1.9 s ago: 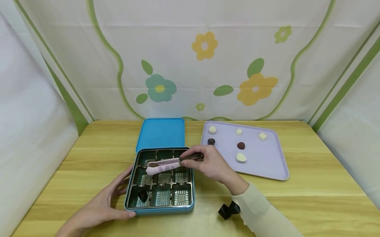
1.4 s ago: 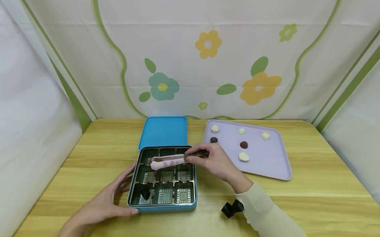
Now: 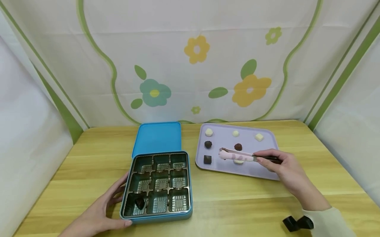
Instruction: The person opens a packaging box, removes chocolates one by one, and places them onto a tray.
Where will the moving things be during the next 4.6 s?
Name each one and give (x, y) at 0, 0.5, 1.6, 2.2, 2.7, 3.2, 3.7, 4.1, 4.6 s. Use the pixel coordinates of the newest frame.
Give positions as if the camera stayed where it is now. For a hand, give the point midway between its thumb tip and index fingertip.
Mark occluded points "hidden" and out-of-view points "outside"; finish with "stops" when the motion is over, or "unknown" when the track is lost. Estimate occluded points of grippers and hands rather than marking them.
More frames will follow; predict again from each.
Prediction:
pink-tipped tongs: (248, 157) (268, 154) (286, 153) (288, 151) (277, 149) (226, 153) (184, 168) (169, 176) (162, 182)
right hand: (257, 157) (278, 157) (296, 155) (299, 154) (286, 151) (234, 155) (193, 167) (176, 175) (167, 180)

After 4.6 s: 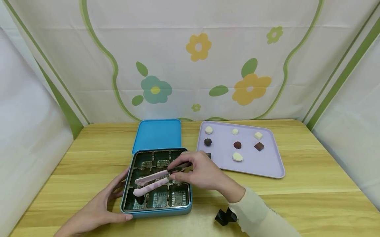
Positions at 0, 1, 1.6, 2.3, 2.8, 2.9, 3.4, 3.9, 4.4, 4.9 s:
pink-tipped tongs: (163, 178) (150, 189) (159, 180) (163, 177) (186, 168) (195, 164) (230, 160) (264, 161) (289, 162) (295, 164)
dark round chocolate: (140, 199) hidden hidden hidden (160, 186) (168, 178) (202, 165) (234, 160) (258, 158) (263, 159)
right hand: (168, 176) (147, 190) (163, 179) (171, 175) (195, 166) (204, 163) (239, 160) (273, 163) (300, 162) (307, 165)

